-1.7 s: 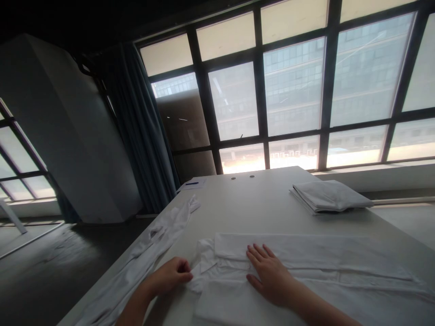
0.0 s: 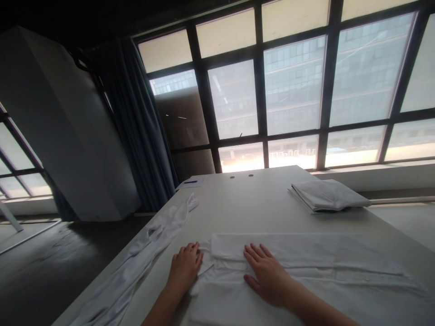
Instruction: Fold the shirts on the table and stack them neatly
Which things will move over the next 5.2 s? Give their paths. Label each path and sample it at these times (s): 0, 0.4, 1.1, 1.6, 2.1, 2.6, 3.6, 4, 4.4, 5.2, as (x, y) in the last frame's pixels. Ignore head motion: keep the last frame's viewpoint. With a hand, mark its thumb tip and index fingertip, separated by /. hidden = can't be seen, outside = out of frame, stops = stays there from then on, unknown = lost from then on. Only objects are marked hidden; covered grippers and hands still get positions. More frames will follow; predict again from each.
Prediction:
left hand: (200, 254)/(200, 245) (214, 259)/(217, 242) (219, 262)/(211, 243) (207, 257)/(195, 242) (211, 282)/(213, 243) (210, 250)/(205, 220) (231, 229)/(232, 226) (233, 233)/(234, 235) (234, 232)/(235, 235) (257, 265)/(257, 244)

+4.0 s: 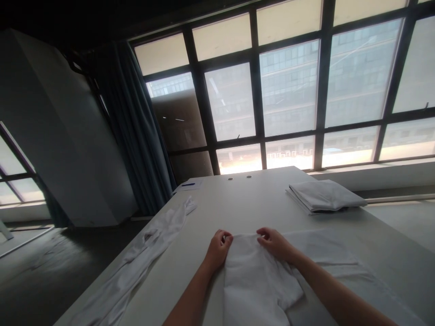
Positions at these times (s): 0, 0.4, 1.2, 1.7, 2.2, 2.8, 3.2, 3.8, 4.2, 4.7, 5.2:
white shirt: (291, 281) (291, 279) (289, 280) (290, 279) (262, 240) (262, 239) (261, 239) (262, 236) stops
left hand: (231, 236)/(231, 238) (231, 235)/(232, 238) (254, 269)/(255, 247) (265, 320)/(256, 251) (242, 257)/(234, 236) (230, 282)/(233, 281) (222, 290)/(230, 288) (223, 272)/(235, 264) (218, 276)/(235, 259) (223, 296)/(236, 258) (239, 297)/(242, 261)
right hand: (259, 236)/(257, 232) (260, 237)/(259, 236) (278, 252)/(276, 248) (277, 242)/(274, 239) (254, 276)/(253, 262) (255, 263)/(252, 261) (256, 267)/(250, 267) (254, 261)/(248, 260) (256, 261)/(249, 260) (256, 261)/(250, 260) (246, 278)/(237, 255)

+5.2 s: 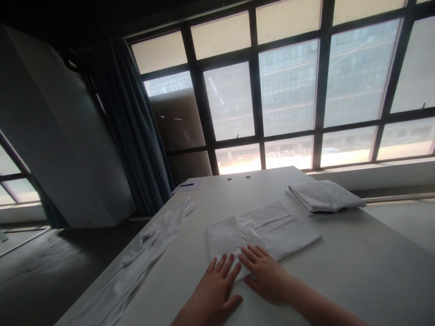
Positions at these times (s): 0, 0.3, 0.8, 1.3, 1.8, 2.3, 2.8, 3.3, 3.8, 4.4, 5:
white shirt: (262, 238) (272, 262) (275, 267) (257, 273) (255, 275) (260, 270) (285, 264) (284, 272) (259, 276) (261, 280) (250, 281)
left hand: (240, 302)/(242, 265) (251, 308)/(246, 290) outside/(258, 280) (242, 291)/(234, 283) (245, 304)/(246, 268) (256, 297)/(247, 256) (293, 289)/(272, 242) (268, 256)/(266, 243) (231, 235)/(231, 238) (228, 232)/(227, 242) (230, 233)/(228, 238)
right hand: (247, 282)/(238, 259) (256, 304)/(257, 298) (246, 256)/(242, 245) (289, 232)/(298, 234) (282, 235)/(283, 237) (280, 223)/(275, 225) (290, 212)/(282, 208) (274, 217)/(273, 213) (234, 279)/(233, 263) (269, 230)/(265, 230) (266, 236)/(268, 240)

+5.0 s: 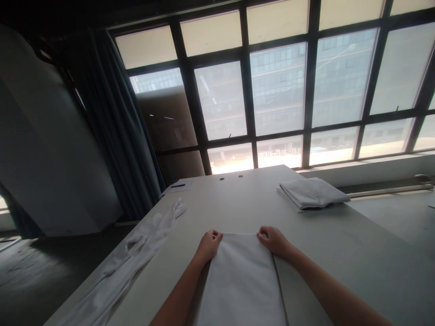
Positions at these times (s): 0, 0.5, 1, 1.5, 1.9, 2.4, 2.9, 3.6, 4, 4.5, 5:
white shirt: (242, 281) (244, 280) (250, 279) (250, 279) (252, 281) (238, 245) (232, 240) (232, 243) (233, 246) (235, 252) (237, 254)
left hand: (222, 233)/(220, 238) (224, 232)/(222, 236) (225, 234)/(223, 238) (224, 235)/(223, 236) (252, 279)/(249, 250) (239, 246)/(232, 233) (222, 275)/(229, 274) (212, 271)/(214, 279) (212, 277)/(212, 288) (215, 275)/(218, 279) (217, 258)/(211, 261)
right hand: (258, 234)/(259, 239) (258, 230)/(260, 235) (261, 229)/(263, 233) (238, 258)/(240, 238) (252, 240)/(248, 227) (267, 222)/(267, 228) (252, 267)/(250, 256) (268, 264)/(252, 260) (273, 268)/(250, 266) (251, 279)/(247, 278) (249, 291)/(238, 287)

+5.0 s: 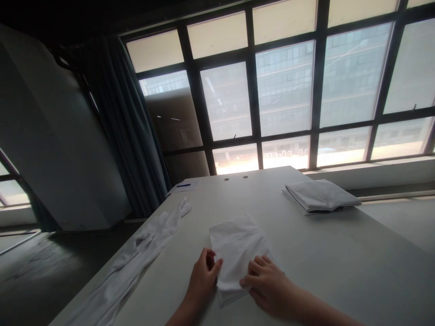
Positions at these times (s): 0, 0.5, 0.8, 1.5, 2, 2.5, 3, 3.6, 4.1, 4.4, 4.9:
white shirt: (241, 255) (241, 255) (241, 253) (242, 254) (242, 255) (242, 253) (240, 254) (239, 250) (236, 243) (236, 258) (262, 277)
left hand: (222, 258)/(216, 261) (216, 256)/(213, 255) (235, 291)/(243, 274) (227, 304)/(231, 268) (218, 258)/(215, 249) (224, 272)/(228, 265) (235, 306)/(242, 271) (218, 281)/(233, 272) (205, 253)/(209, 253) (194, 245)/(195, 255) (221, 253)/(222, 252)
right hand: (254, 293)/(242, 288) (253, 296)/(241, 292) (254, 298)/(245, 295) (257, 302)/(239, 285) (250, 325)/(231, 290) outside/(230, 297) (257, 301)/(243, 262) (257, 296)/(244, 266) (266, 253)/(259, 249) (270, 239)/(267, 233) (271, 227)/(272, 228)

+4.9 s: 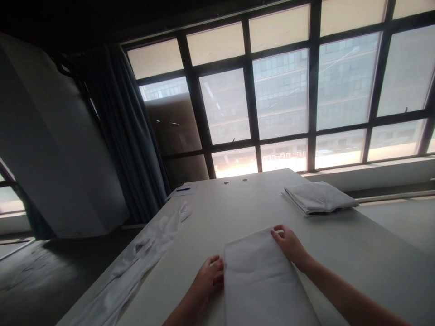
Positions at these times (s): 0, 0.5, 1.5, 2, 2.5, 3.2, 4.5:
white shirt: (264, 281) (260, 279) (267, 271) (260, 258) (250, 251) (251, 249) (317, 189)
left hand: (223, 257)/(223, 256) (247, 312)/(253, 279) (241, 315)/(246, 276) (236, 297)/(241, 284) (234, 293)/(244, 282) (228, 285)/(236, 273) (229, 280)/(234, 271)
right hand: (271, 230)/(272, 231) (256, 273)/(254, 251) (250, 312)/(244, 275) (261, 291)/(258, 284) (261, 274)/(260, 278) (263, 273)/(250, 263) (322, 194)/(321, 193)

